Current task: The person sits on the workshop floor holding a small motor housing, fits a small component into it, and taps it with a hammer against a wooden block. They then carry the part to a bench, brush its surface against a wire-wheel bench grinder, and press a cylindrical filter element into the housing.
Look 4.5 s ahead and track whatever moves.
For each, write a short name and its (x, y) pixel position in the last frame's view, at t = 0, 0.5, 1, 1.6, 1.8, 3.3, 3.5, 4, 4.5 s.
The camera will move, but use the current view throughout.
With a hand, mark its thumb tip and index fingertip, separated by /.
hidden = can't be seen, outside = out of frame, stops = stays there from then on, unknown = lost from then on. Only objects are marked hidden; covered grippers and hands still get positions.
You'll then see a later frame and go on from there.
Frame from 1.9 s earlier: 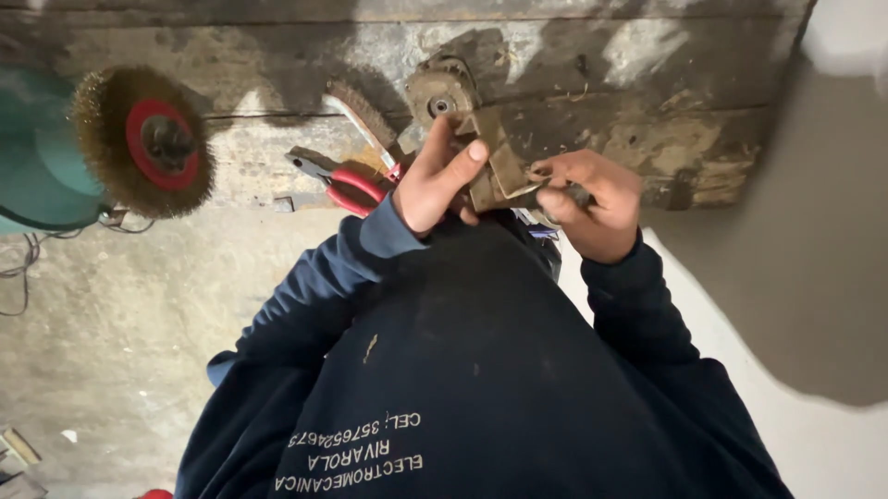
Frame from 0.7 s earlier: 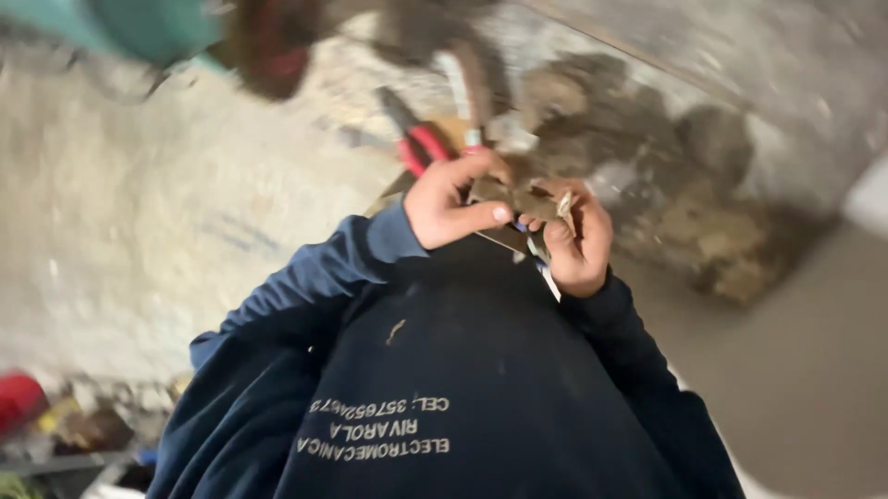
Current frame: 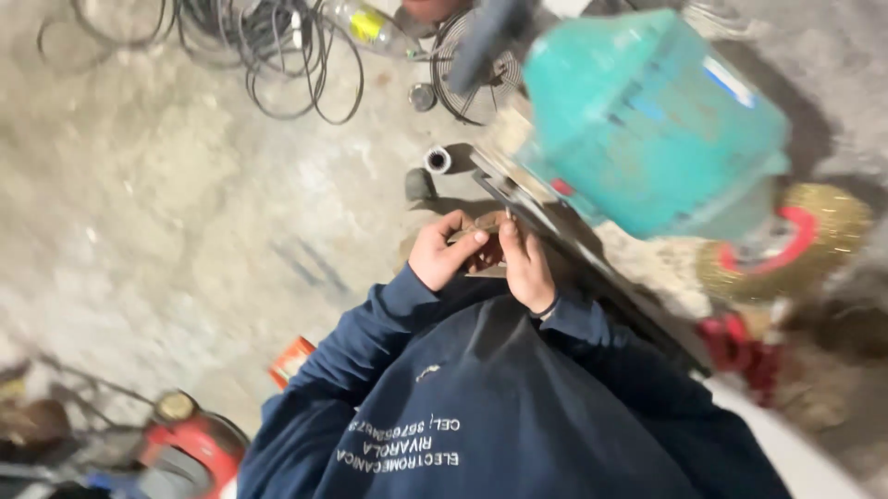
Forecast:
bent metal bracket: (487, 230) (420, 115) (426, 115) (418, 114) (425, 113) (342, 145) (343, 146) (424, 159) (624, 320)
left hand: (482, 232)/(477, 239) (427, 113)/(421, 119) (428, 111)/(424, 114) (425, 106)/(424, 111) (429, 98)/(421, 109) (347, 179)/(350, 116) (343, 182)/(352, 119) (400, 180)/(419, 149) (553, 284)/(555, 276)
right hand: (509, 220)/(483, 223) (452, 118)/(441, 110) (451, 123)/(432, 127) (451, 118)/(434, 121) (451, 116)/(431, 126) (345, 195)/(365, 135) (341, 191)/(365, 131) (434, 178)/(443, 164) (601, 341)/(680, 318)

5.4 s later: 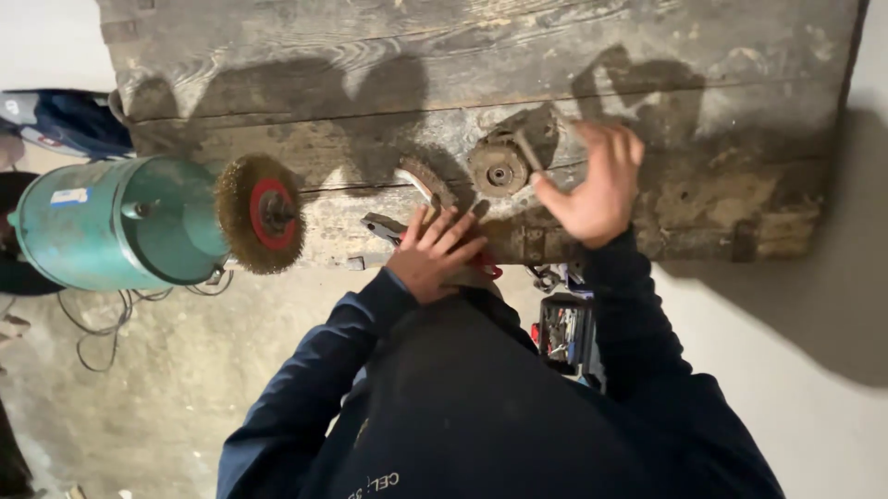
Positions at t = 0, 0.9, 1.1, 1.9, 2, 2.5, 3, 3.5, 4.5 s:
bent metal bracket: (538, 141) (576, 122) (576, 122) (573, 118) (542, 109) (292, 54) (318, 47) stops
red-handled pliers: (395, 233) (384, 254) (344, 272) (211, 356) (217, 353) (245, 373) (262, 370) (287, 378) (297, 372)
red-handled wire brush: (431, 189) (436, 282) (393, 311) (242, 344) (248, 340) (275, 358) (289, 357) (311, 364) (322, 358)
round rusty metal cap: (498, 169) (492, 164) (461, 143) (408, 40) (408, 40) (395, 39) (381, 39) (449, 7) (357, 41)
metal bearing end shield: (506, 150) (474, 152) (424, 141) (320, 62) stops
left hand: (458, 295)/(483, 238) (430, 274)/(440, 258) (383, 299)/(396, 284) (262, 340)/(251, 324) (265, 339)/(253, 321) (291, 354)/(277, 336) (302, 352)/(288, 336) (326, 357)/(310, 339) (333, 351)/(316, 332)
right hand: (536, 178)/(573, 129) (466, 191)/(499, 119) (436, 170)/(460, 97) (557, 141)/(603, 92) (522, 129)/(563, 84) (311, 78)/(274, 30) (358, 63)/outside (447, 3)/outside (372, 79)/outside

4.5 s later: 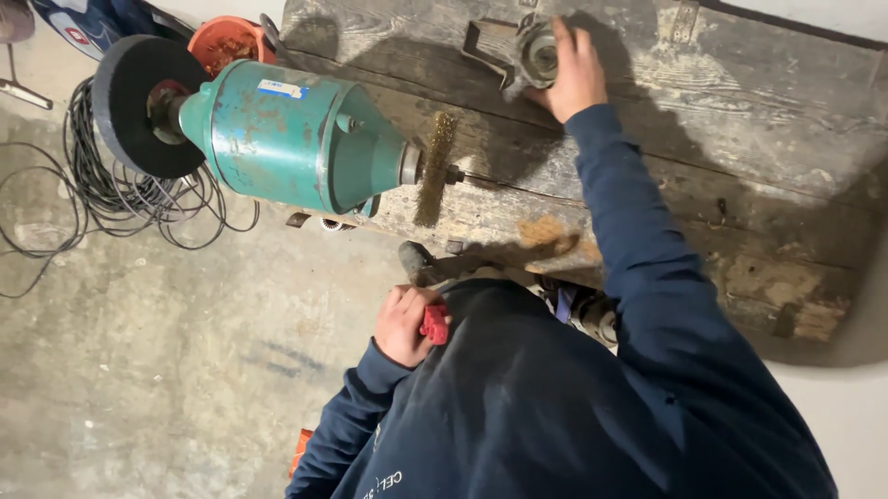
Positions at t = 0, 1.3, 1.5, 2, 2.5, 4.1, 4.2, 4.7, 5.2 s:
red-handled pliers: (434, 324) (466, 399) (454, 424) (421, 430) (438, 436) hidden hidden (566, 366) (566, 366)
red-handled wire brush: (437, 322) (474, 367) (461, 381) (425, 384) (436, 425) hidden hidden hidden hidden
round rusty metal cap: (542, 55) hidden hidden hidden (558, 241) hidden hidden hidden hidden
left hand: (446, 318)/(438, 295) (479, 367)/(487, 366) (474, 377)/(488, 370) (420, 368)/(430, 355) (415, 413)/(442, 408) unknown
right hand: (526, 91)/(559, 16) (451, 425)/(479, 411) (433, 431)/(450, 414) (419, 438)/(436, 435) (447, 463)/(459, 451) (490, 377)/(488, 373) (494, 363)/(494, 360) (508, 301)/(508, 309) (492, 348)/(498, 344)

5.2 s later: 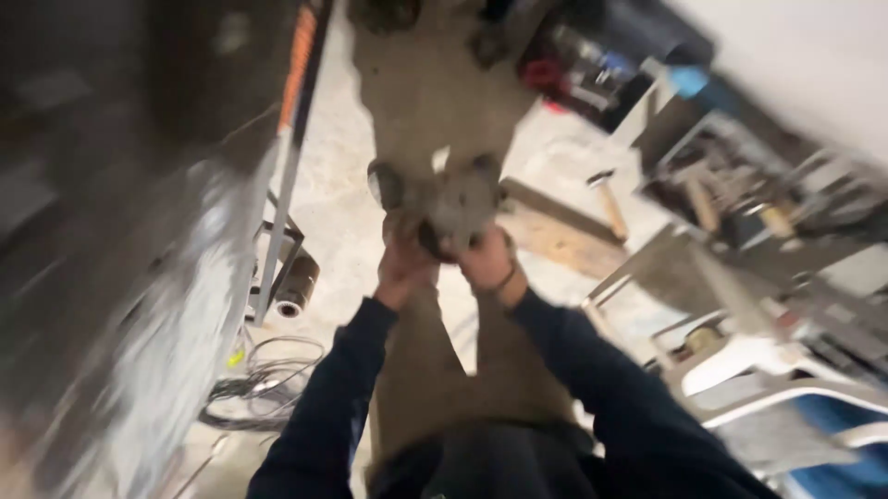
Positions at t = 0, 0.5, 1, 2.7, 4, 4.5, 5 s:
cylindrical rotor with round end plate: (444, 229) outside outside outside hidden hidden outside
gray motor housing cover: (463, 204) outside outside hidden hidden hidden hidden
left hand: (428, 269)/(405, 231) outside outside outside unknown
right hand: (446, 246)/(449, 224) outside outside unknown

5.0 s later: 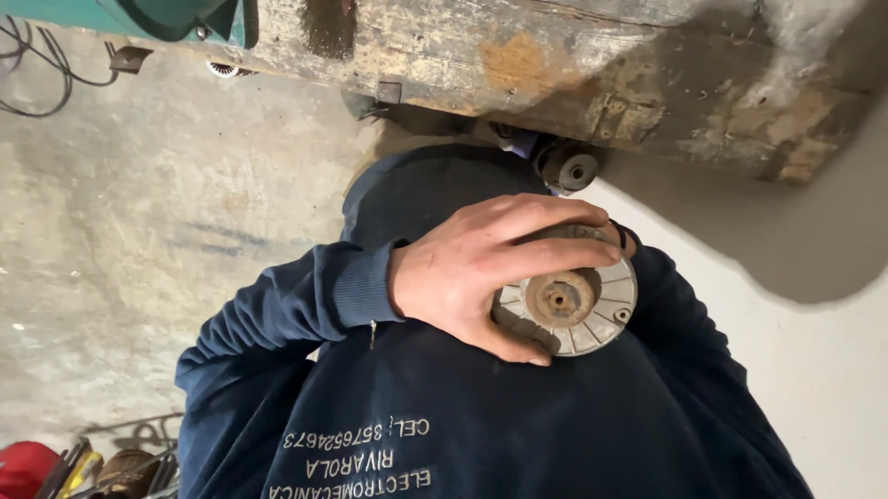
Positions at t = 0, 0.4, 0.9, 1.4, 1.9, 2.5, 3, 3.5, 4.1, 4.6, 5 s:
cylindrical rotor with round end plate: (563, 291) (563, 296) (573, 290) (566, 281) (558, 268) (517, 199) (500, 235) (497, 247) (530, 283) (522, 282) (520, 279)
left hand: (539, 363)/(597, 256) (539, 361)/(590, 267) (551, 353)/(597, 267) (543, 349)/(592, 255) (528, 360)/(589, 228) (447, 186)/(512, 123) (408, 259)/(523, 178) (409, 280)/(519, 199) (506, 353)/(557, 280) (494, 353)/(547, 279) (493, 351)/(545, 281)
right hand: (513, 299)/(500, 249) (525, 298)/(514, 248) (540, 289)/(529, 236) (529, 260)/(521, 187) (540, 257)/(533, 160) (553, 277)/(490, 199) (523, 341)/(484, 257) (521, 353)/(479, 249) (512, 310)/(477, 277) (485, 274)/(457, 233) (492, 271)/(466, 219)

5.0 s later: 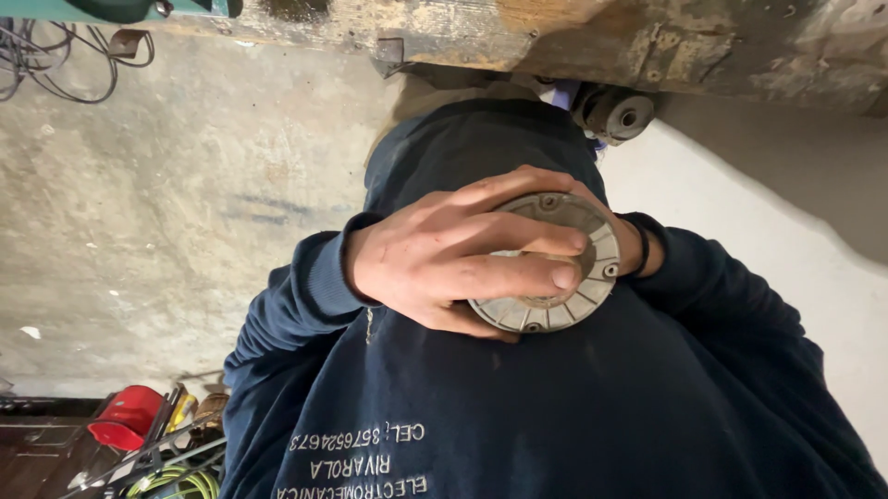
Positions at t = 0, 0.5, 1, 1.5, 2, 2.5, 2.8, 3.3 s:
cylindrical rotor with round end plate: (542, 263) (525, 234) (502, 227) (499, 249) (542, 251) (528, 125) (547, 108) (532, 78)
left hand: (510, 344)/(559, 279) (514, 290)/(496, 185) (504, 253)/(454, 191) (515, 308)/(436, 233) (506, 350)/(547, 210) (465, 122)/(479, 53) (500, 155)/(487, 31) (508, 132)/(454, 14)
right hand: (515, 250)/(484, 192) (508, 279)/(491, 216) (490, 283)/(482, 214) (508, 275)/(473, 196) (513, 231)/(492, 182) (631, 82)/(501, 118) (618, 162)/(562, 92) (548, 138)/(559, 88)

